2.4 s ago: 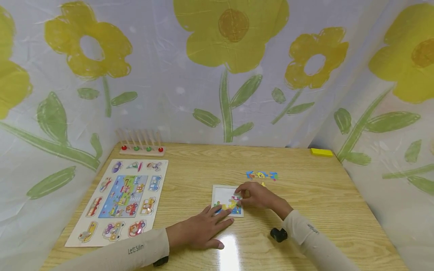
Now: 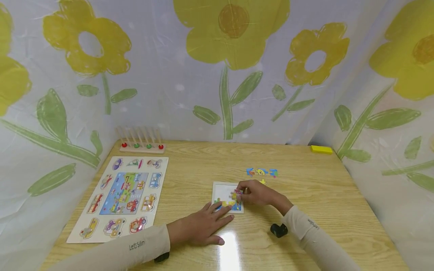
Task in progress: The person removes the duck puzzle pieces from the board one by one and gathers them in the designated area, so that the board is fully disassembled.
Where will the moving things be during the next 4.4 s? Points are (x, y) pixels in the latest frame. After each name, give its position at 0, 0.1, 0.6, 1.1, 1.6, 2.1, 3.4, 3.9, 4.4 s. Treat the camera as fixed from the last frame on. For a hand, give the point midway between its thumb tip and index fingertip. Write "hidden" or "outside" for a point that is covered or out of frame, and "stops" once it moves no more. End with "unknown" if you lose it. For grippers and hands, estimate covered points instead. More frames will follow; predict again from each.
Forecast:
pink and yellow puzzle piece: (236, 195) (236, 195) (241, 193) (246, 192) (251, 190) (256, 188) (275, 186) stops
right hand: (232, 195) (232, 196) (237, 194) (241, 191) (246, 188) (251, 186) (271, 184) stops

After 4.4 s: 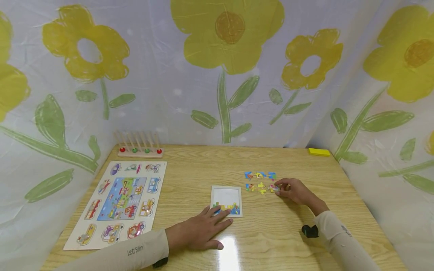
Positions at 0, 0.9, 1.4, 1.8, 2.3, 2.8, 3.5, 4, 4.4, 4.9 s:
left hand: (223, 230) (224, 230) (226, 235) (229, 238) stops
right hand: (269, 187) (270, 185) (258, 187) (240, 190) (221, 196) (215, 202) stops

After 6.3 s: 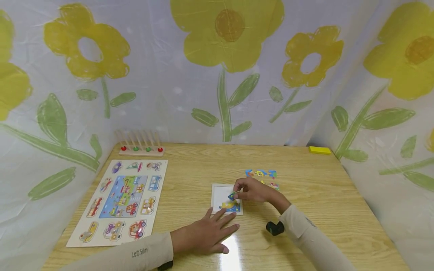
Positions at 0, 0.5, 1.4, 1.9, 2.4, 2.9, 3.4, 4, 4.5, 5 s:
green and blue corner puzzle piece: (233, 196) (241, 197) (253, 199) stops
right hand: (229, 194) (236, 195) (246, 195) (245, 197) (243, 195) (248, 198) (247, 198) (245, 196) (236, 198) (229, 197)

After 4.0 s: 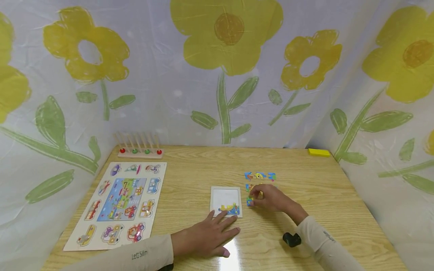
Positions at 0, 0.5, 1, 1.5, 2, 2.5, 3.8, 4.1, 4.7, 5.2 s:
yellow and blue edge puzzle piece: (226, 209) (226, 209) (226, 209) (226, 209) (226, 209) (225, 209) (225, 206) (229, 200) (238, 195) (244, 193)
right hand: (244, 199) (235, 200) (228, 200) (226, 203) (224, 204) (222, 205) (219, 204) (224, 200) (231, 195) (236, 192)

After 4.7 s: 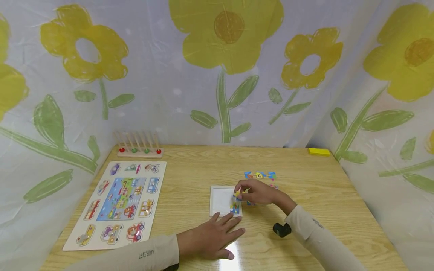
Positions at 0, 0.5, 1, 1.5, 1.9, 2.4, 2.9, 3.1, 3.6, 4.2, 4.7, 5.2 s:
yellow and blue edge puzzle piece: (238, 195) (244, 192) (248, 194) (255, 195) (259, 196) (263, 200) stops
right hand: (231, 195) (236, 192) (241, 193) (246, 195) (252, 194) (258, 198) (257, 200) (257, 200) (257, 200) (258, 199) (244, 199) (230, 205)

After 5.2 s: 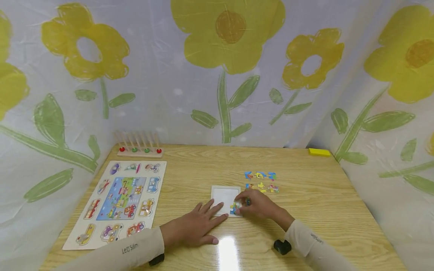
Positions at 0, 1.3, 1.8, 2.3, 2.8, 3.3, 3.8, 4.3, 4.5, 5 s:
blue and yellow corner puzzle piece: (235, 209) (234, 210) (234, 208) (237, 207) (240, 206) (246, 203) (251, 204) (257, 205) (260, 205) (267, 205)
right hand: (230, 205) (227, 207) (227, 207) (230, 203) (233, 202) (238, 199) (245, 199) (250, 199) (253, 199) (259, 200)

